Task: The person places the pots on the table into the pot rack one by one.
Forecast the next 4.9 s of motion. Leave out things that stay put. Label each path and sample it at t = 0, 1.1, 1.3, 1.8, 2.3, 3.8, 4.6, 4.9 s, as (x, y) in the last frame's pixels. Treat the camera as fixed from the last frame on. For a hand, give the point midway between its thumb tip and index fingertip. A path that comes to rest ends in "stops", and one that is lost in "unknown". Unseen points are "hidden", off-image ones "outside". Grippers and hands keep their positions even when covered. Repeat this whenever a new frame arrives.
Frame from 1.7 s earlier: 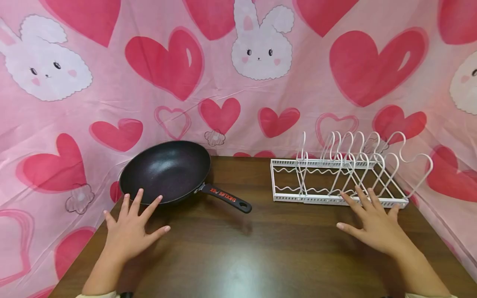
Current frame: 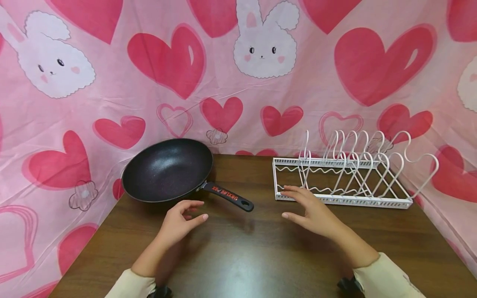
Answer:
black wok with long handle: (171, 171) (171, 170) (172, 170) (173, 170) (170, 158) (193, 136) (202, 141) (209, 138)
left hand: (204, 212) (211, 190) (213, 192) (215, 199) (214, 199) (221, 200) (229, 202) (236, 204)
right hand: (283, 206) (244, 205) (241, 211) (239, 222) (237, 226) (234, 230) (239, 231) (244, 237)

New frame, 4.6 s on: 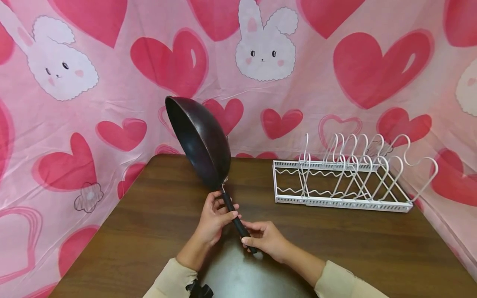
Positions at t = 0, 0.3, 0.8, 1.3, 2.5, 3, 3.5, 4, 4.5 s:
black wok with long handle: (203, 144) (209, 141) (233, 137) (263, 135) (346, 115) (343, 127) (337, 129) (325, 139) (324, 141)
left hand: (230, 205) (237, 207) (255, 210) (274, 213) (319, 205) (318, 209) (314, 208) stops
right hand: (239, 234) (245, 241) (260, 245) (275, 250) (306, 237) (301, 239) stops

